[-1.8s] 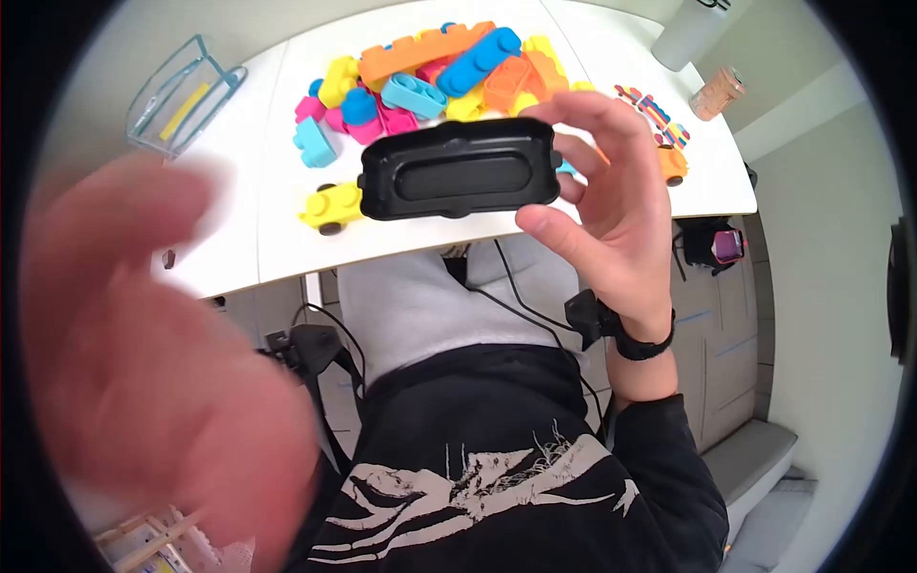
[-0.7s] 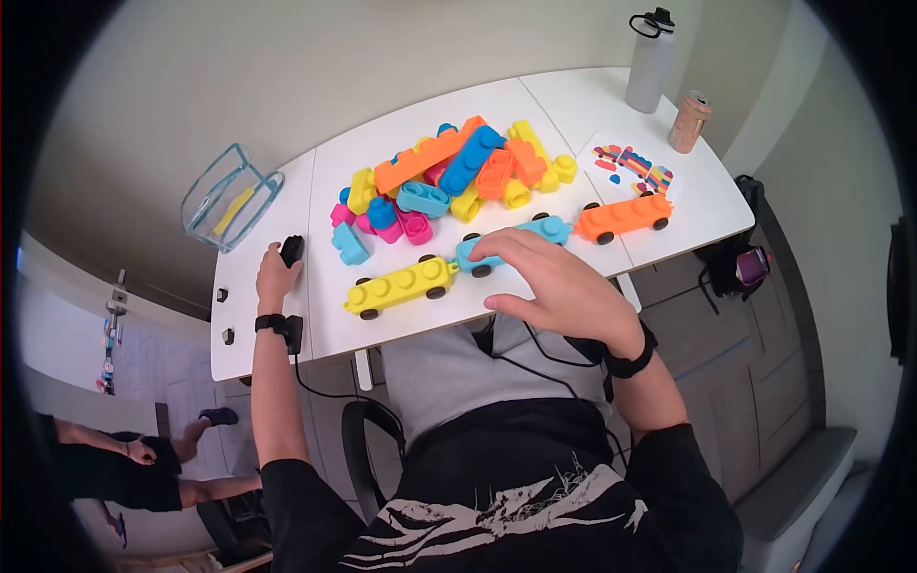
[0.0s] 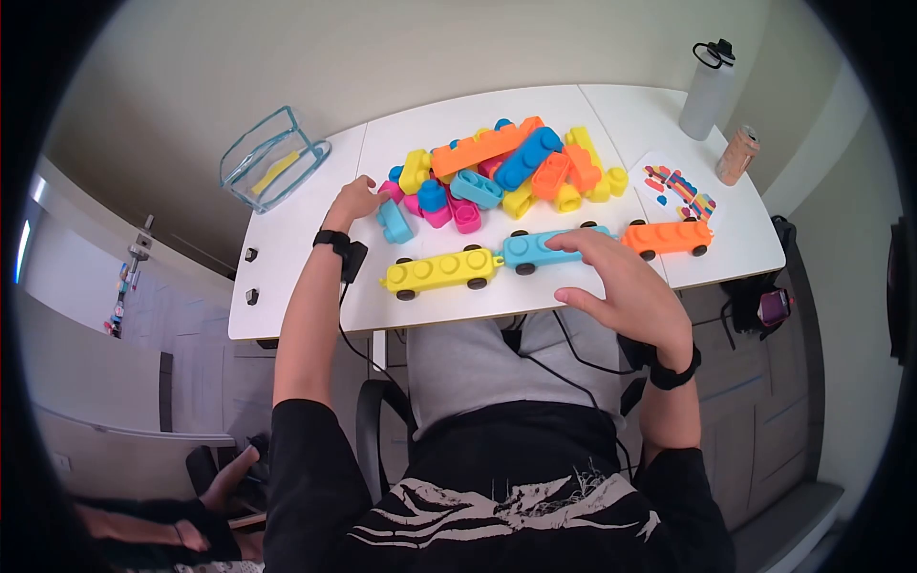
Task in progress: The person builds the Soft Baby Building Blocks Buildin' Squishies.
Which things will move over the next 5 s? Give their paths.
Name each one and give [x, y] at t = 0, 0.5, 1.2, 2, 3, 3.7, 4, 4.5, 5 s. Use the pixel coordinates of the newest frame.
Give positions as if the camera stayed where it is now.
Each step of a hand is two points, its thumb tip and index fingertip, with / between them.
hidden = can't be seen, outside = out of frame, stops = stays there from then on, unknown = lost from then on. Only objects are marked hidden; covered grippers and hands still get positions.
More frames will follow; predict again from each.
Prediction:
small pink one-stud block: [390, 192] [367, 181] [384, 274] [397, 274] stops
long orange four-stud block: [486, 148] [486, 148] [486, 148] [486, 148] [456, 139] [438, 156] stops
pink two-stud block: hidden hidden hidden hidden [434, 183] [434, 183] [434, 189] [405, 179] [437, 253]
left hand: [392, 190]/[372, 184] [375, 183]/[359, 173] [375, 284]/[392, 261] [385, 279]/[411, 258] [428, 162]/[424, 135] [408, 194]/[400, 186] [420, 211]/[414, 190] [387, 171]/[388, 161] [407, 263]/[423, 236]
right hand: [559, 291]/[556, 242] [569, 286]/[565, 238] [486, 308]/[468, 263] [491, 312]/[472, 266] [564, 298]/[555, 246] [563, 299]/[555, 248] [558, 305]/[549, 254] [554, 305]/[544, 255] [517, 302]/[502, 254]

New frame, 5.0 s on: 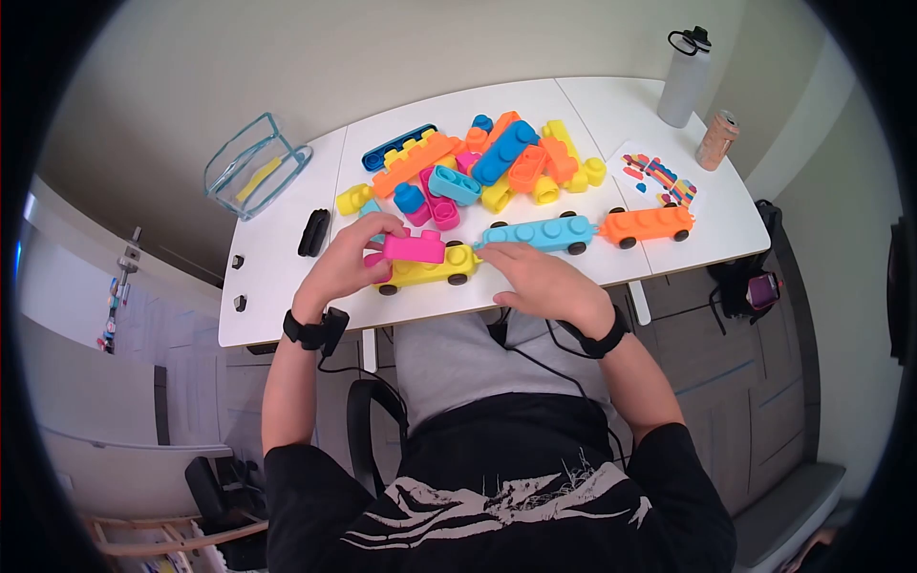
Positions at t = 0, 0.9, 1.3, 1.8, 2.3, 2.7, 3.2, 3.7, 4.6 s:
pink two-stud block: [413, 248] [325, 183] [352, 167] [378, 160] stops
pink three-stud block: [440, 205] [440, 205] [440, 205] [440, 205] [444, 210] [439, 202] [432, 200] [435, 212] [430, 258]
left hand: [387, 260]/[401, 233] [324, 189]/[308, 186] [345, 175]/[332, 172] [369, 162]/[360, 155] [439, 231]/[436, 215] [431, 205]/[434, 191] [397, 184]/[407, 188] [374, 210]/[388, 209] [392, 243]/[384, 237]
right hand: [497, 294]/[480, 247] [518, 296]/[504, 253] [517, 296]/[504, 255] [523, 294]/[510, 253] [521, 299]/[507, 255] [518, 291]/[506, 251] [486, 260]/[480, 211] [454, 235]/[452, 191] [442, 267]/[434, 234]

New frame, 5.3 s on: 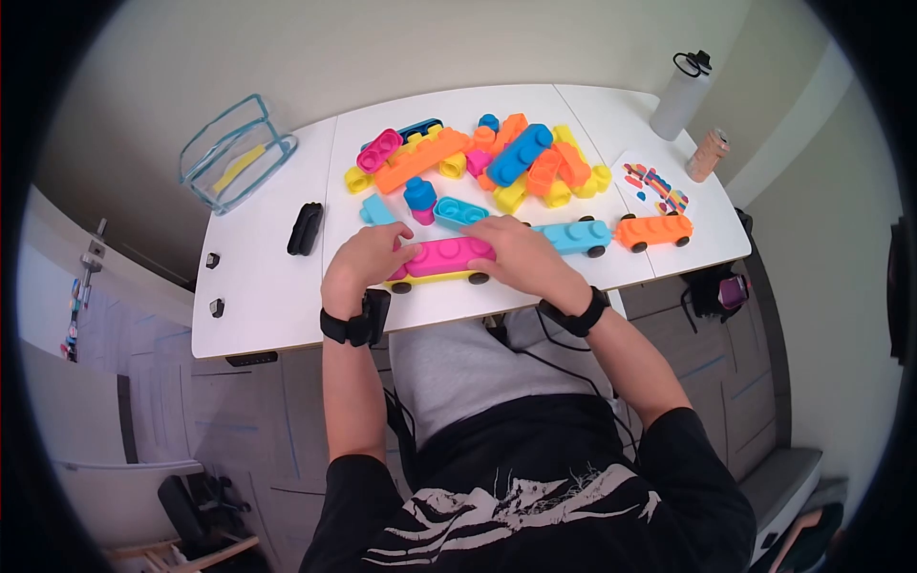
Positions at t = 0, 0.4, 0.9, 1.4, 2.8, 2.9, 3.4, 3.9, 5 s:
small yellow one-stud block: [557, 195] [557, 195] [557, 195] [558, 193] [462, 203] [452, 201] [419, 245] stops
left hand: [418, 244]/[406, 237] [408, 239]/[393, 222] [389, 236]/[376, 220] [382, 236]/[369, 218] [463, 206]/[448, 176] [454, 202]/[440, 172] [417, 256]/[424, 224] [411, 262]/[416, 222] [435, 248]/[435, 205]
right hand: [474, 261]/[466, 230] [524, 208]/[522, 194] [567, 184]/[562, 186] [559, 210]/[563, 198] [497, 232]/[472, 191] [485, 235]/[462, 198] [483, 233]/[472, 215] [483, 224]/[481, 218] [477, 201]/[474, 189]

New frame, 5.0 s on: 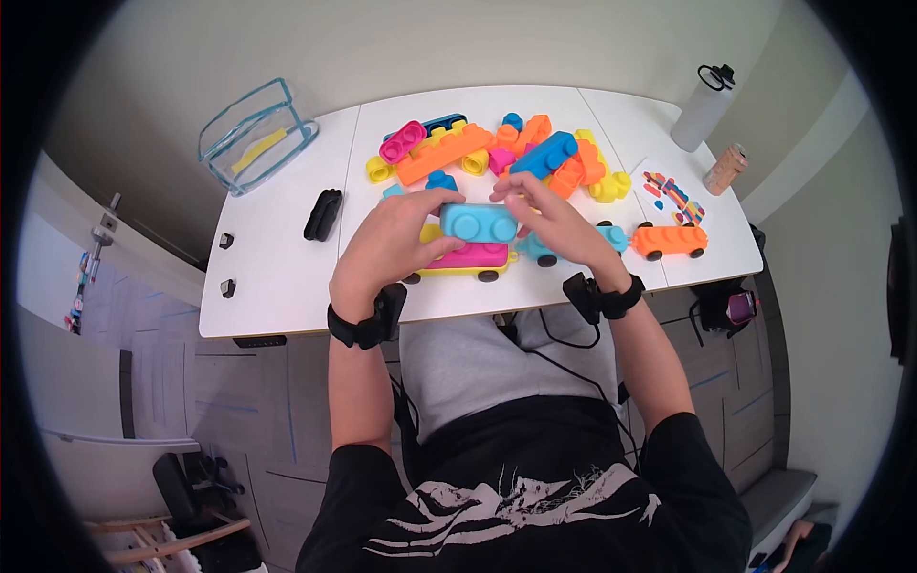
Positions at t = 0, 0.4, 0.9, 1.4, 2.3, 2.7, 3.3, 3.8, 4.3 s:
light blue two-stud block: [479, 223] [483, 227] [480, 238] [490, 241] [503, 242] stops
small orange one-stud block: hidden hidden hidden [516, 135] [500, 138] [491, 139] [478, 142] [484, 225] [481, 229]
left hand: [456, 242]/[458, 199] [441, 239]/[439, 202] [427, 256]/[432, 225] [438, 245]/[436, 201] [483, 170]/[469, 166] [506, 179]/[493, 174] [469, 157]/[471, 138] [466, 218]/[475, 199] [472, 216]/[489, 200]
right hand: [501, 198]/[497, 186] [499, 239]/[495, 206] [496, 250]/[484, 218] [511, 254]/[496, 218] [577, 262]/[574, 200] [615, 248]/[612, 197] [616, 251]/[614, 205] [546, 272]/[535, 226] [542, 276]/[529, 229]

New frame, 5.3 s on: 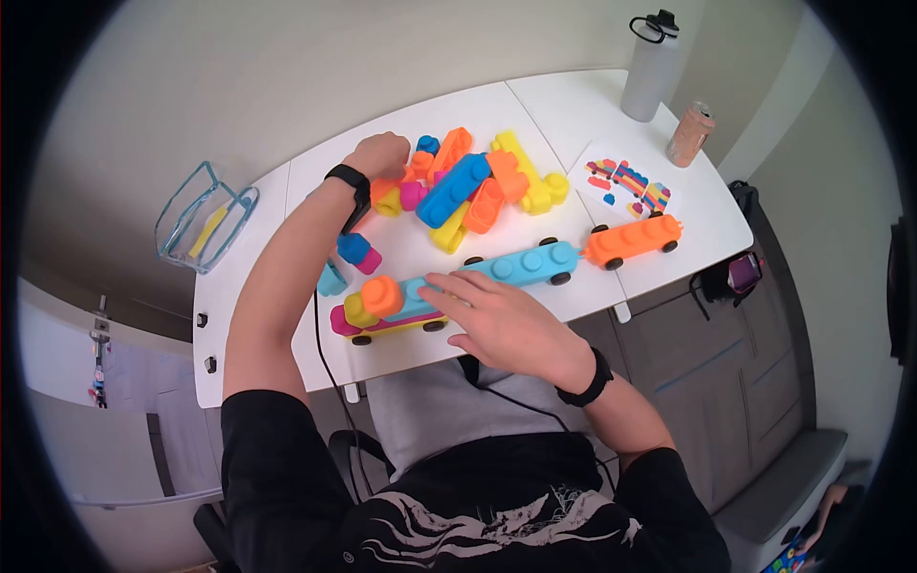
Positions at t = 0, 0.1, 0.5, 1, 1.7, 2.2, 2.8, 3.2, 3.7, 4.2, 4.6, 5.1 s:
yellow wheeled train base: [398, 328] [398, 328] [398, 328] [398, 328] [398, 328] [398, 328] [366, 342] [319, 357] [276, 375] [256, 412] stops
long orange four-stud block: [377, 189] [377, 189] [377, 189] [377, 189] [377, 189] [377, 189] [377, 189] [377, 189] [377, 189] [377, 189] [351, 214] [383, 191]
pink three-stud block: [405, 321] [405, 321] [405, 321] [405, 321] [405, 321] [405, 321] [372, 328] [327, 341] [291, 349] [299, 345] stops
small yellow one-stud block: [358, 309] [358, 309] [358, 309] [358, 309] [358, 309] [358, 309] [320, 321] hidden hidden hidden hidden hidden
light blue two-stud block: [413, 299] [413, 299] [413, 299] [413, 299] [413, 299] [413, 299] [374, 311] [325, 327] [294, 332] stops
small orange one-stud block: [381, 297] [381, 297] [381, 297] [381, 297] [381, 297] [361, 300] [336, 304] [287, 324] [258, 333] [253, 341] stops
small orange one-stud block: hidden [405, 167] [402, 183] [400, 287] [386, 297] [380, 301] [367, 301] [314, 318] [278, 327] [272, 332] stops
light blue wheeled train base: [521, 266] [521, 266] [521, 266] [521, 266] [520, 275] [509, 280] [509, 274] [506, 274] [445, 305] stops
left hand: [394, 169]/[397, 160] [390, 160]/[393, 150] [385, 172]/[391, 152] [396, 282]/[408, 259] [373, 295]/[381, 272] [366, 304]/[376, 270] [336, 329]/[328, 291] [291, 345]/[288, 310] [257, 352]/[257, 311] [325, 222]/[321, 208] [349, 202]/[343, 186] [367, 176]/[371, 159]
right hand: [455, 336]/[431, 289] [456, 336]/[431, 288] [471, 332]/[445, 281] [475, 339]/[449, 289] [473, 334]/[444, 288] [489, 321]/[469, 274] [522, 288]/[517, 243] [529, 285]/[526, 248] [479, 316]/[463, 281] [490, 307]/[481, 274] [516, 294]/[509, 253] [526, 279]/[521, 232]

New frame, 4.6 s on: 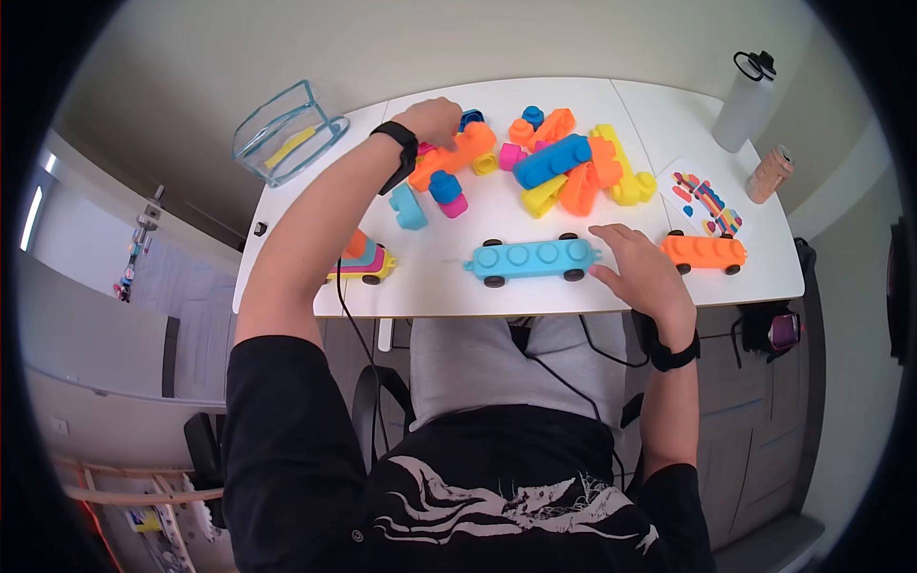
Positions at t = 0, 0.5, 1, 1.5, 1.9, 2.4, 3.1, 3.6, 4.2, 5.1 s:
long orange four-stud block: [453, 155] [508, 131] [531, 244] [558, 245] [556, 244] [535, 239] [532, 249] stops
small blue one-stud block: [444, 188] [444, 188] [444, 188] [444, 188] [444, 188] [444, 188] [444, 188] [443, 183] [465, 225] [477, 239]
left hand: [449, 146]/[446, 131] [489, 116]/[494, 104] [526, 231]/[520, 219] [545, 241]/[536, 225] [547, 241]/[545, 222] [500, 253]/[514, 216] [489, 244]/[497, 207] [437, 189]/[430, 167] [450, 232]/[463, 199] [451, 189]/[461, 164]
right hand: [595, 266]/[597, 227] [608, 255]/[612, 210] [597, 266]/[595, 224] [600, 261]/[594, 234] [599, 263]/[598, 237] [590, 268]/[587, 226] [587, 262]/[573, 224] [581, 268]/[571, 231] [575, 264]/[569, 228] [581, 276]/[578, 224]

